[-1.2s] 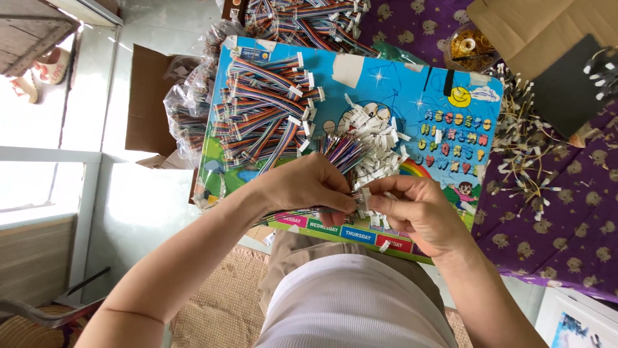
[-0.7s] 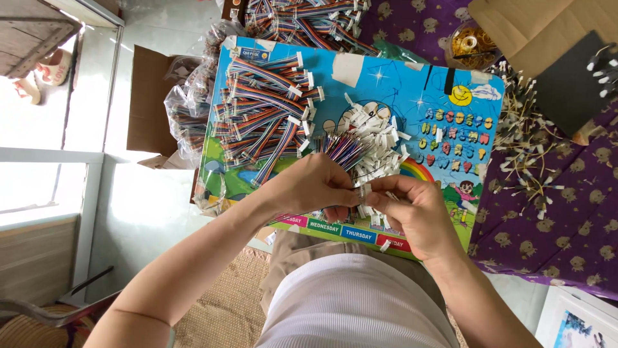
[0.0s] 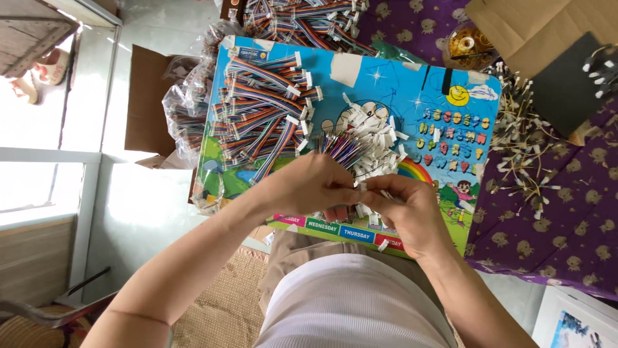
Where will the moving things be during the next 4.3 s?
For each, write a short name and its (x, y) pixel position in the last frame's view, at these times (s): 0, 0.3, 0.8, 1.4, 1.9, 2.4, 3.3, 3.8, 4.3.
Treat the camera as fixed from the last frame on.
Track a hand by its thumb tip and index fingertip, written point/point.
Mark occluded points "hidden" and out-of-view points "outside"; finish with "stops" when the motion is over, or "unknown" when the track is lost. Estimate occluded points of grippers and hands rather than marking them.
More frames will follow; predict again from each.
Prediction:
multicolored ribbon cable with white connector: (315, 206) (312, 208) (316, 207) (328, 195) (331, 186) (332, 170) (319, 171) (325, 174) (325, 172)
left hand: (355, 196)/(356, 208) (356, 196)/(361, 208) (349, 183)/(351, 201) (350, 176)/(354, 194) (354, 176)/(353, 177) (354, 165)/(355, 161) (356, 163)/(347, 162) (357, 167)/(351, 165) (363, 171)/(358, 169)
right hand: (362, 197)/(361, 188) (363, 197)/(362, 184) (363, 199)/(358, 188) (372, 192)/(365, 182) (372, 185)/(366, 179) (379, 177)/(373, 170) (373, 175)/(365, 173) (374, 180)/(366, 177) (382, 176)/(369, 176)

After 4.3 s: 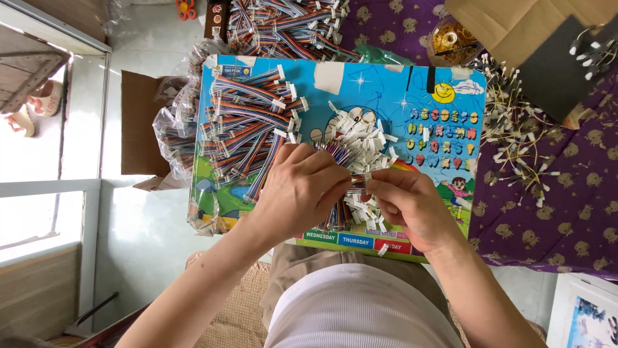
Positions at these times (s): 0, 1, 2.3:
left hand: (349, 184)/(345, 182) (353, 182)/(350, 172) (346, 193)/(343, 202)
right hand: (371, 185)/(358, 187) (369, 192)/(362, 188) (364, 196)/(358, 192)

